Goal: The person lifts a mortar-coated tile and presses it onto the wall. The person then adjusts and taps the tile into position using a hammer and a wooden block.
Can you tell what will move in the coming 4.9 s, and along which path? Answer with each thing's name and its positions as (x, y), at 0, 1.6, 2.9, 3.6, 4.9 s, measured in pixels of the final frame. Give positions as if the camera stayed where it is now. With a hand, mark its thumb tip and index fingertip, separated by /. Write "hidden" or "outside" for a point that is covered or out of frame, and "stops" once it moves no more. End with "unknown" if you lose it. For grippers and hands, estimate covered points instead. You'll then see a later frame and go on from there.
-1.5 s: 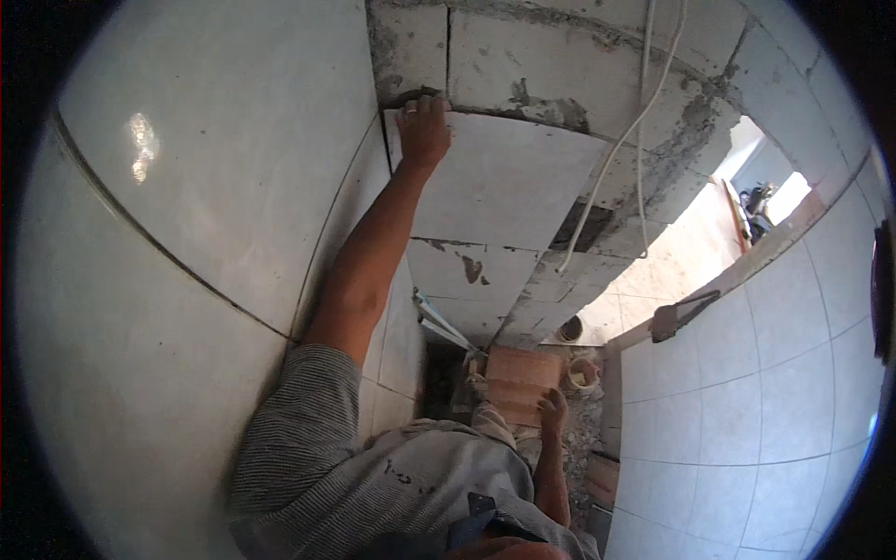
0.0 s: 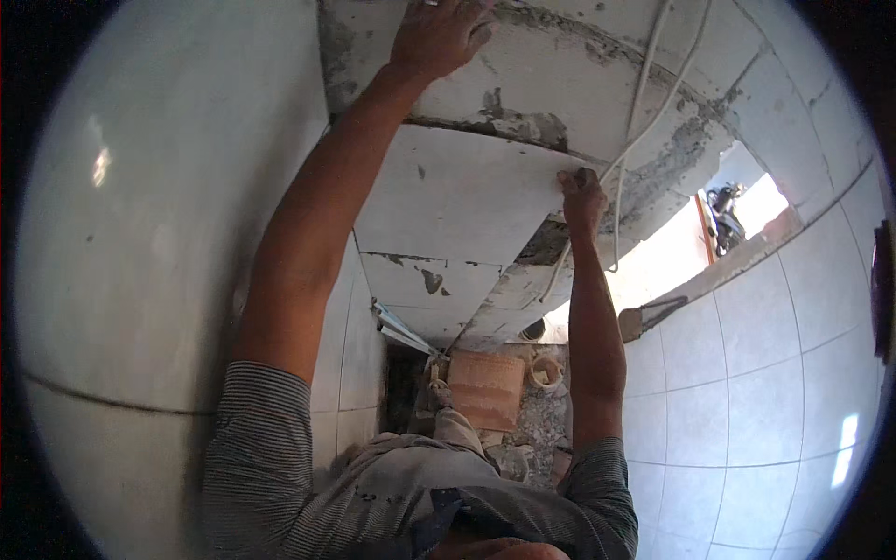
large white ceramic tile: (459, 196) (473, 204) (455, 200) (459, 196) (436, 191)
left hand: (492, 31)/outside (449, 2)/outside (496, 30)/outside (431, 228)/(414, 207) (412, 238)/(419, 233)
right hand: (563, 174)/(579, 174) (548, 160)/(556, 158) (565, 179)/(579, 180) (564, 179)/(578, 178) (557, 171)/(565, 175)

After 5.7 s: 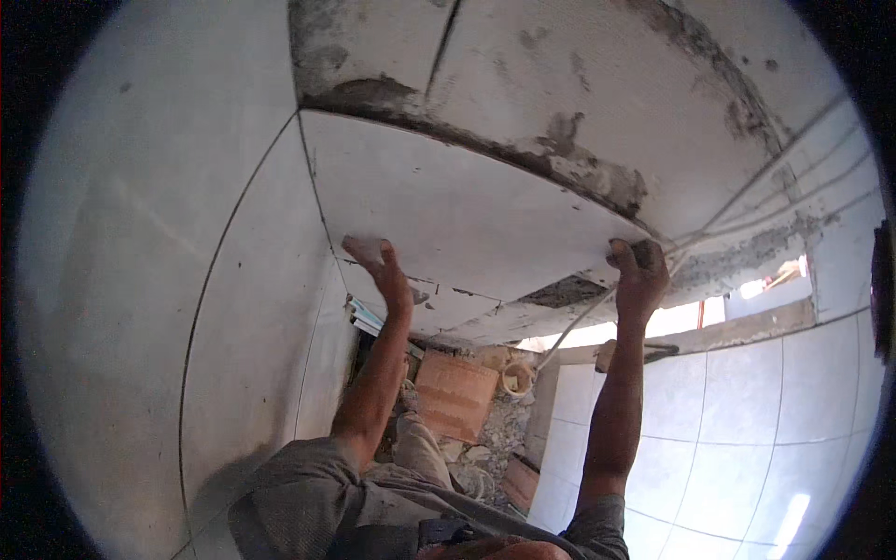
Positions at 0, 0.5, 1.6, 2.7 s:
large white ceramic tile: (455, 217) (479, 236) (484, 213) (477, 246)
left hand: (384, 245)/(350, 242) (527, 218)/(543, 187) (548, 192)/(528, 148) (524, 163)/(504, 120)
right hand: (622, 244)/(628, 250) (613, 241)/(622, 243) (493, 302)/(491, 300) (426, 517)/(427, 514)

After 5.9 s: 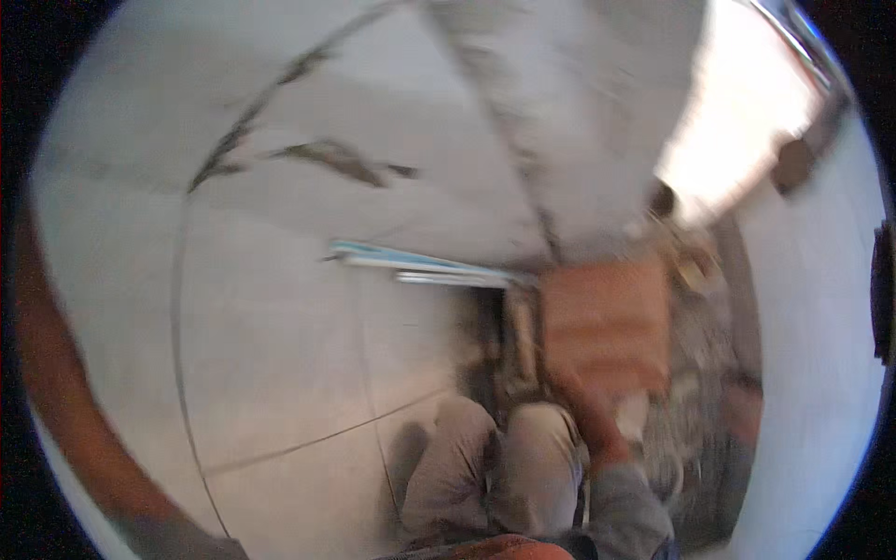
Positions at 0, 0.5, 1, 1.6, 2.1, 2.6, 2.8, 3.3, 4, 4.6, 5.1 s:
wooden-handled hatchet hammer: (524, 343) (524, 343) (552, 345) (588, 348) (631, 426) hidden hidden hidden hidden hidden hidden
right hand: (544, 370)/(548, 368) (528, 372)/(532, 366) (531, 367)/(531, 360) (565, 358)/(569, 348) (612, 429)/(619, 406) unknown

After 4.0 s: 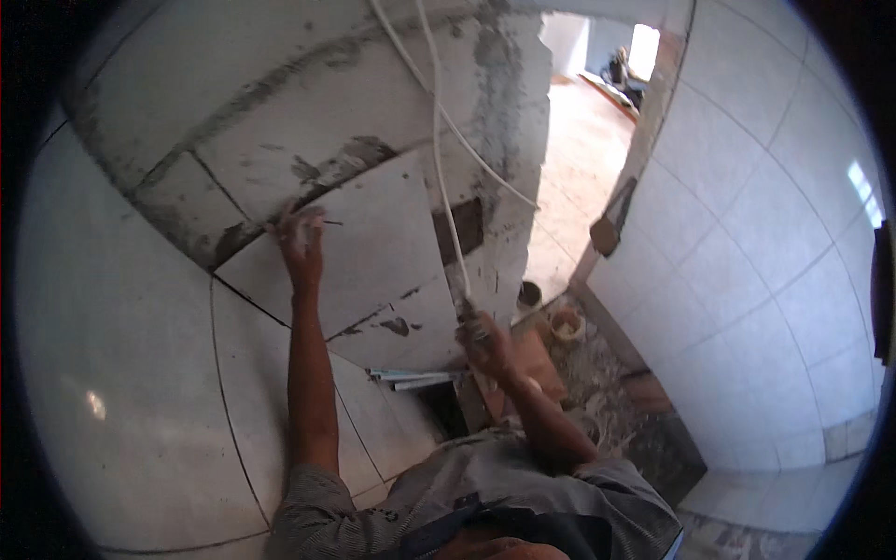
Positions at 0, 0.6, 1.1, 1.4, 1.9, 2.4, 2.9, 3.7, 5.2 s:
wooden-handled hatchet hammer: (477, 336) (597, 368) (570, 350) (536, 348) (488, 354) (426, 230) (435, 220) (438, 219) (457, 238)
small metal nail: (332, 223) (326, 219) (312, 221) (311, 219) (308, 225) (318, 224) (316, 216) (405, 225) hidden
left hand: (320, 218)/(319, 213) (315, 215)/(312, 210) (302, 216)/(301, 215) (300, 214)/(295, 215) (297, 219)/(296, 220) (303, 217)/(304, 220) (301, 210)/(301, 214) (419, 226)/(417, 224) (409, 164)/(411, 160)
right hand: (463, 335)/(468, 319) (590, 353)/(593, 352) (565, 335)/(563, 334) (525, 349)/(530, 340) (479, 360)/(479, 347) (417, 242)/(430, 225) (426, 215)/(435, 200) (427, 215)/(436, 203) (444, 238)/(450, 232)

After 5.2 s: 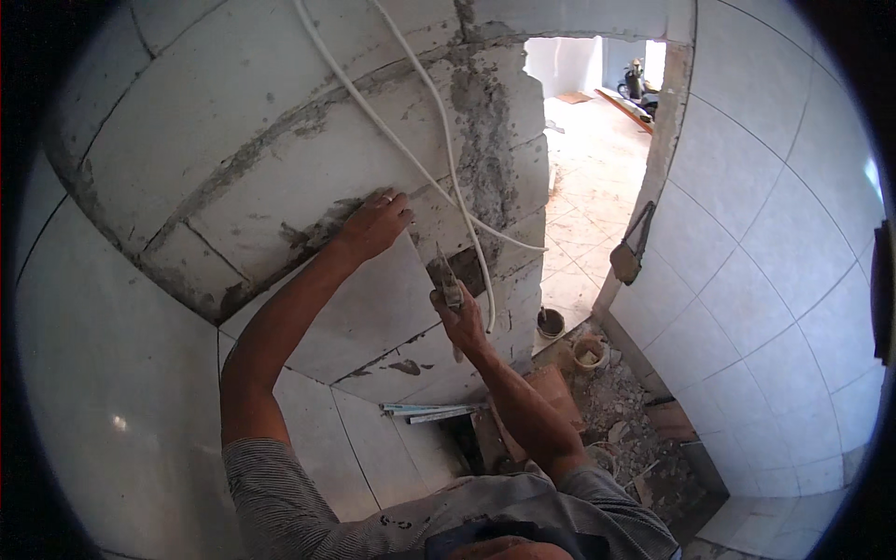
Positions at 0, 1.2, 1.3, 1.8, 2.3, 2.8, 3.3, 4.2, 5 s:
large white ceramic tile: (357, 311) (348, 311) (351, 311) (351, 311) (350, 309) (351, 309) (353, 311) (355, 311) (328, 316)
wooden-handled hatchet hammer: (449, 297) (435, 276) (435, 273) (434, 270) (432, 265) (434, 266) (441, 268) (440, 277) hidden
left hand: (397, 224)/(400, 220) (401, 225)/(401, 225) (401, 224)/(401, 225) (400, 224)/(401, 225) (397, 225)/(401, 225) (396, 224)/(401, 222) (396, 224)/(403, 222) (399, 223)/(403, 222) (415, 224)/(419, 211)
right hand: (435, 298)/(443, 291) (417, 271)/(418, 248) (417, 267)/(419, 243) (418, 264)/(418, 239) (420, 263)/(423, 242) (422, 263)/(425, 243) (423, 265)/(428, 252) (426, 282)/(430, 264) (595, 469)/(602, 465)

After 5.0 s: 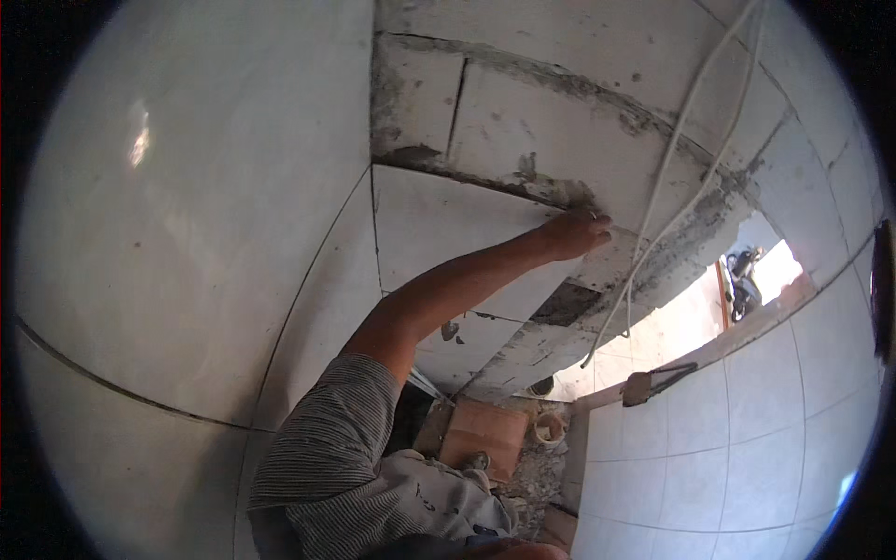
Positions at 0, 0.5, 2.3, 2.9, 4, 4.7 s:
large white ceramic tile: (462, 241) (460, 244) (481, 247) (478, 242) (479, 245) (467, 242)
wooden-handled hatchet hammer: hidden hidden (438, 363) (443, 346) (445, 349) (550, 453)
left hand: (593, 242)/(602, 236) (531, 245)/(545, 231) (456, 191)/(457, 170) (457, 192)/(461, 168) (456, 192)/(459, 169) (447, 329)/(441, 315)
right hand: (518, 520)/(523, 520) (521, 507)/(526, 507) (434, 391)/(424, 380) (437, 367)/(426, 357) (440, 362)/(434, 357) (539, 443)/(543, 436)

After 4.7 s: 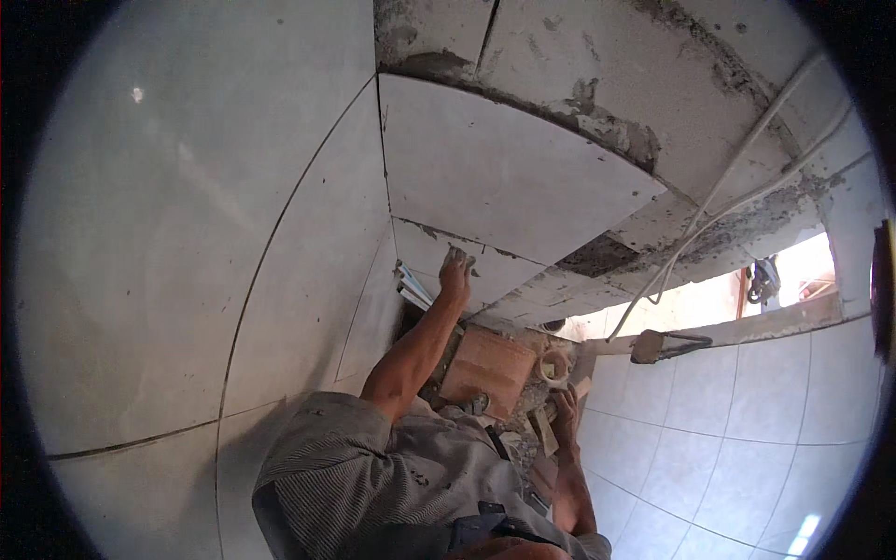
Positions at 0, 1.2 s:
large white ceramic tile: (497, 171) (517, 177)
wooden-handled hatchet hammer: (554, 417) (467, 327)
left hand: (465, 264)/(459, 247) (433, 227)/(431, 221)
right hand: (545, 405)/(551, 398) (465, 343)/(456, 336)

